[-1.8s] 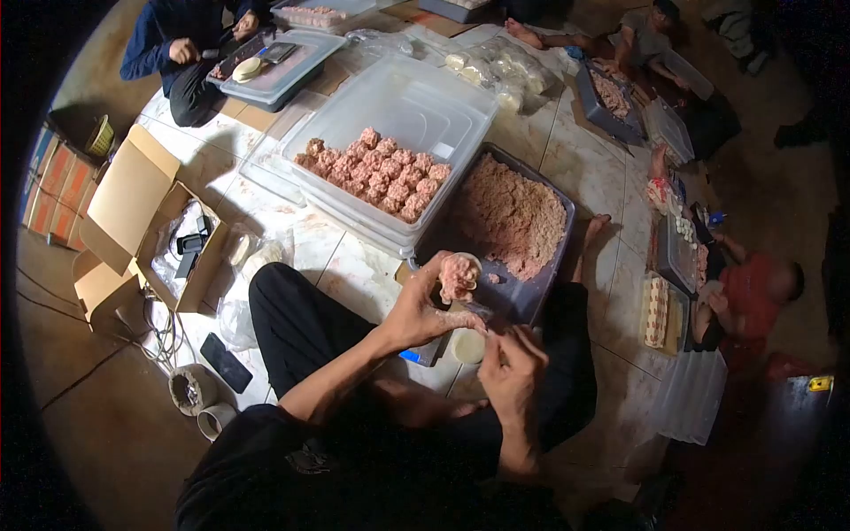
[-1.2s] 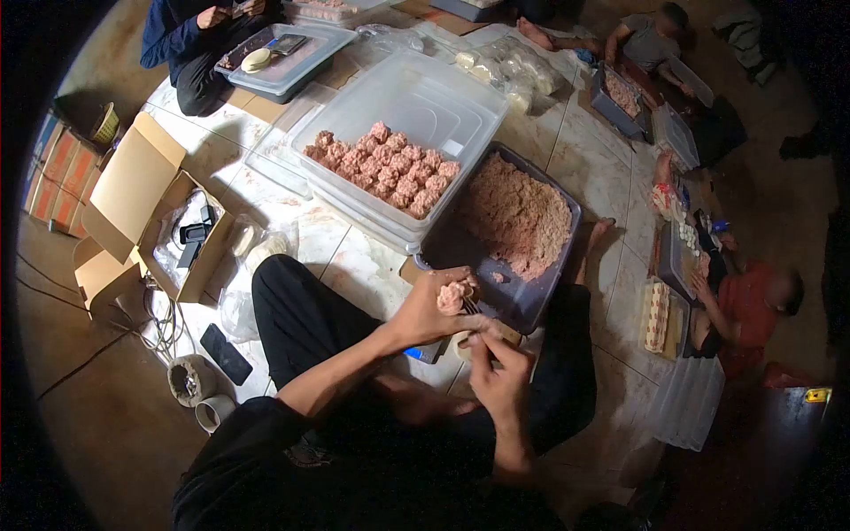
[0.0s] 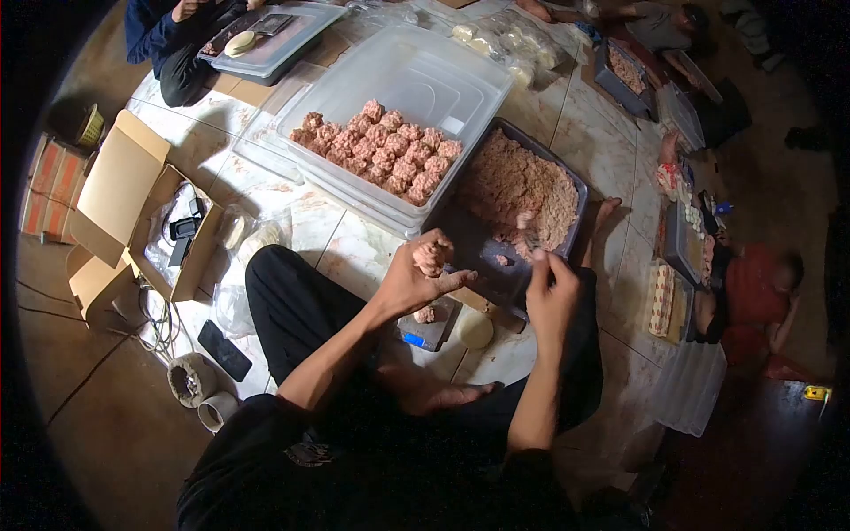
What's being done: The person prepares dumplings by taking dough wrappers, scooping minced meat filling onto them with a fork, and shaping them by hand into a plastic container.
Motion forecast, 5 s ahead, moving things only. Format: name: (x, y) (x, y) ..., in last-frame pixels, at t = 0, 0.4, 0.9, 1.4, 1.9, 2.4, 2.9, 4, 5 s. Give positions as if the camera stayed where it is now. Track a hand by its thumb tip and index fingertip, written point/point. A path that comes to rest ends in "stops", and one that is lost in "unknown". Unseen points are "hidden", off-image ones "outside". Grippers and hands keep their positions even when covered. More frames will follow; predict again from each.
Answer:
metal fork with blue handle: (533, 240) (532, 259) (482, 305) (477, 311) (472, 317) (520, 266) (485, 281) (497, 291) (487, 265)
open-topped meat dumpling: (430, 256) (435, 265) (456, 280) (443, 276) (454, 295) (421, 278) (429, 284) (436, 272) (524, 283)
left hand: (472, 276)/(447, 265) (466, 283)/(443, 279) (451, 296)/(451, 268) (477, 296)/(465, 265) (459, 307)/(449, 291) (441, 292)/(425, 285) (452, 295)/(437, 287) (459, 296)/(447, 283) (433, 326)/(435, 304)
right hand: (539, 252)/(539, 257) (534, 268)/(535, 275) (492, 315)/(494, 322) (535, 233)/(539, 227) (477, 325)/(486, 325) (531, 275)/(535, 275) (502, 288)/(512, 294) (517, 307)/(523, 308) (510, 286)/(521, 268)

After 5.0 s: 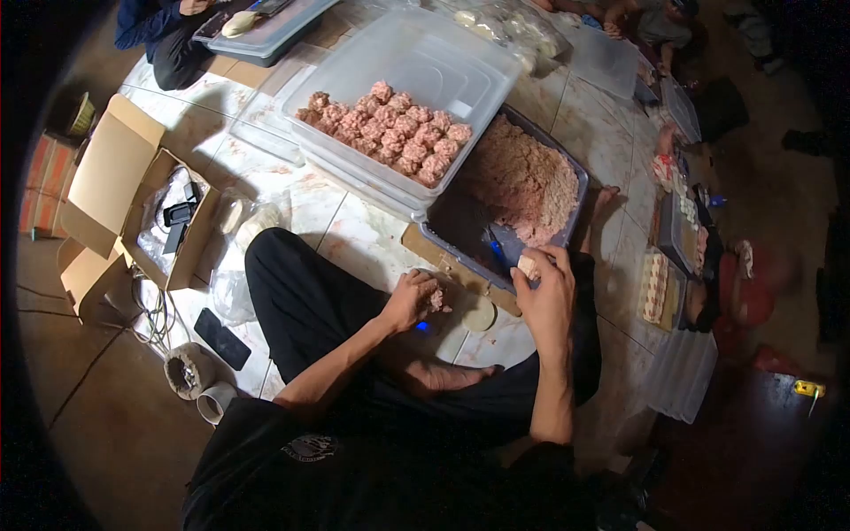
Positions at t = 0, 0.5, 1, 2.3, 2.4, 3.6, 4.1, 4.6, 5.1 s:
metal fork with blue handle: (497, 248) (489, 236) (471, 202) (492, 228) (484, 240) stops
open-topped meat dumpling: (530, 267) (432, 299) (432, 299) (432, 299) (432, 299) hidden hidden hidden hidden
open-topped meat dumpling: (434, 299) (428, 270) (392, 264) (409, 257) (372, 270) (348, 247) (362, 63) (339, 81) hidden
left hand: (436, 309)/(439, 287) (452, 278)/(439, 275) (422, 274)/(410, 258) (432, 264)/(416, 253) (417, 272)/(392, 273) (394, 247)/(374, 242) (292, 221)/(322, 202) (339, 243)/(350, 253) (409, 271)/(415, 284)
right hand: (520, 269)/(530, 251) (483, 240)/(493, 234) (482, 212)/(483, 216) (499, 245)/(500, 244) (481, 251)/(484, 236) (385, 124)/(364, 100) (363, 65)/(367, 61) (337, 76)/(352, 63) (478, 313)/(481, 309)

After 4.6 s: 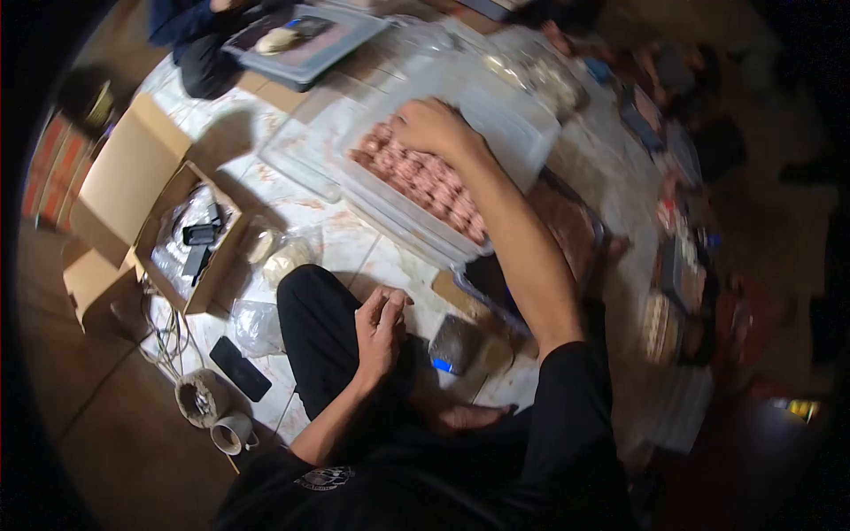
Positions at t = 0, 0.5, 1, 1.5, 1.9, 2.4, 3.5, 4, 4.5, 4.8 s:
metal fork with blue handle: (511, 290) (511, 290) (511, 290) (511, 290) (523, 276) hidden (504, 321) (514, 300) (524, 279) (488, 337)
round dough wrapper with meat filling: hidden hidden (497, 352) (472, 344) (440, 333) (452, 333) (477, 292) (425, 304) (445, 299) (455, 312)
left hand: (397, 294)/(405, 304) (450, 320)/(453, 332) (472, 345)/(474, 352) (476, 339)/(482, 339) (442, 332)/(451, 334) (454, 325)/(461, 325) (502, 290)/(495, 290) (414, 279)/(439, 280) (424, 275)/(457, 274) (419, 281)/(461, 290)
right hand: (394, 121)/(407, 109) (498, 356)/(501, 352) (503, 368)/(505, 362) (536, 322)/(538, 321) (520, 278)/(526, 270) (528, 254)/(531, 249) (520, 335)/(515, 330) (516, 254)/(518, 253) (536, 291)/(534, 300) (504, 346)/(507, 357)

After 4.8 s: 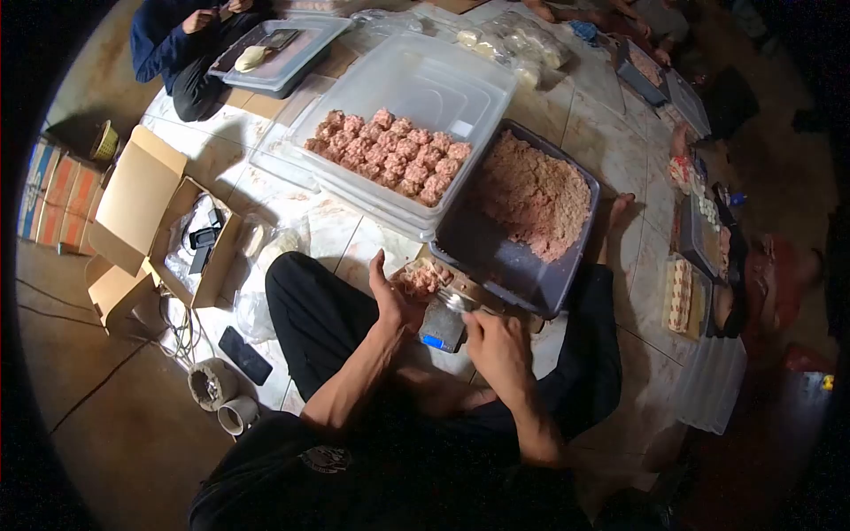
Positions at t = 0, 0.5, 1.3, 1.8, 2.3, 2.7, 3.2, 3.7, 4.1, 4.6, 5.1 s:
metal fork with blue handle: (456, 304) (454, 300) (459, 330) (477, 328) (509, 314) (500, 306) (554, 309) (534, 306) (549, 309) (527, 328) (534, 315)
round dough wrapper with meat filling: (421, 280) (401, 278) (441, 277) (452, 298) (439, 280) (458, 282) (486, 284) (509, 299) (459, 303) (461, 305) (436, 290)
left hand: (379, 251)/(428, 258) (365, 245)/(414, 255) (466, 291)/(451, 276) (465, 311)/(456, 281) (473, 310)/(452, 270) (474, 305)/(465, 281) (499, 283)/(496, 278) (474, 333)/(475, 286) (479, 333)/(479, 292) (489, 330)/(474, 301) (478, 312)/(454, 298)
right hand: (470, 311)/(479, 325) (464, 313)/(474, 318) (472, 304)/(465, 304) (474, 326)/(469, 323) (511, 325)/(508, 316) (508, 334)/(508, 323) (541, 292)/(545, 285) (500, 310)/(505, 290) (539, 319)/(532, 310) (524, 334)/(524, 331) (543, 335)/(544, 334)

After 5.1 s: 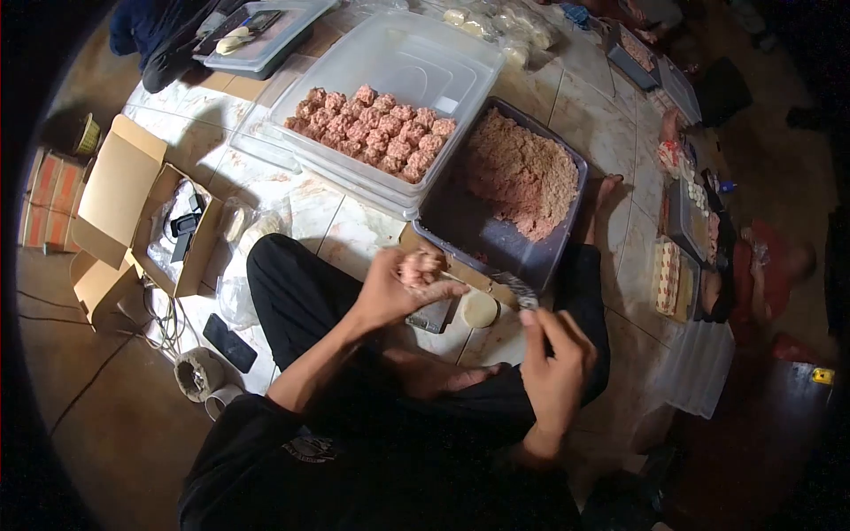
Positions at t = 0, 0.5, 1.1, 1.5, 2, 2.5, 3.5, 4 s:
metal fork with blue handle: (522, 295) (499, 280) (466, 312) (502, 291) (457, 302) (532, 287) (506, 310) hidden
round dough wrapper with meat filling: (420, 268) (439, 286) (441, 287) (431, 277) (445, 280) (403, 232) (431, 302) (429, 299)
round dough wrapper with meat filling: hidden hidden hidden hidden hidden (477, 308) (415, 261) (392, 243)
left hand: (464, 291)/(439, 277) (462, 291)/(445, 271) (451, 315)/(453, 292) (465, 307)/(458, 287) (465, 269)/(454, 251) (440, 253)/(417, 261) (442, 302)/(434, 268) (404, 238)/(413, 241)
right hand: (531, 315)/(532, 314) (502, 302)/(503, 307) (480, 318)/(492, 321) (502, 309)/(506, 316) (490, 317)/(492, 323) (505, 302)/(519, 304) (506, 316)/(512, 319) (520, 219)/(524, 219)

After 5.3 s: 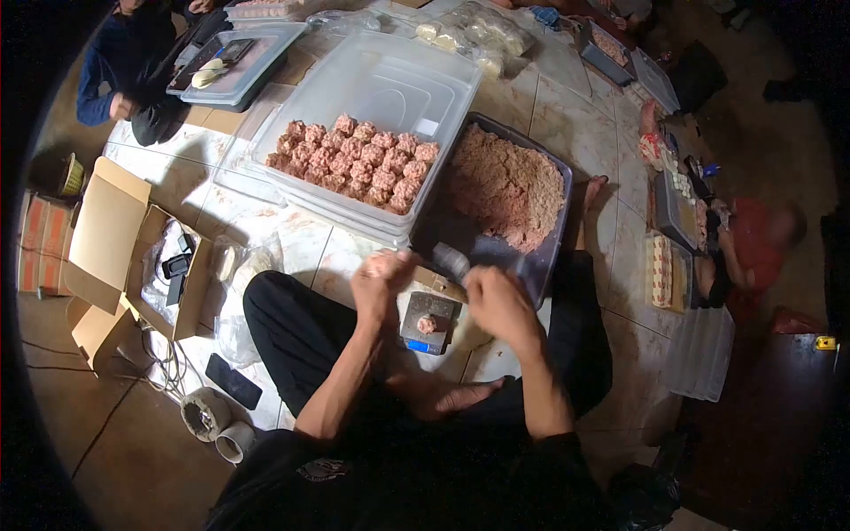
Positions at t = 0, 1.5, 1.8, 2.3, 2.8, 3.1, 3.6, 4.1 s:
metal fork with blue handle: (456, 265) (435, 308) (448, 280) (478, 283) (464, 308) (487, 325) (495, 331) (465, 326)
round dough wrapper with meat filling: (384, 268) (394, 295) (416, 300) (406, 277) (411, 287) (405, 301) (410, 299) (412, 293)
left hand: (403, 256)/(399, 260) (359, 272)/(413, 278) (372, 275)/(411, 279) (428, 291)/(421, 264) (459, 315)/(440, 283) (448, 317)/(430, 280) (445, 317)/(428, 293) (453, 315)/(429, 297)
right hand: (474, 278)/(475, 281) (447, 327)/(454, 338) (441, 300)/(453, 300) (472, 298)/(471, 303) (483, 330)/(481, 320) (488, 332)/(485, 325) (489, 336)/(486, 328) (479, 337)/(478, 330)

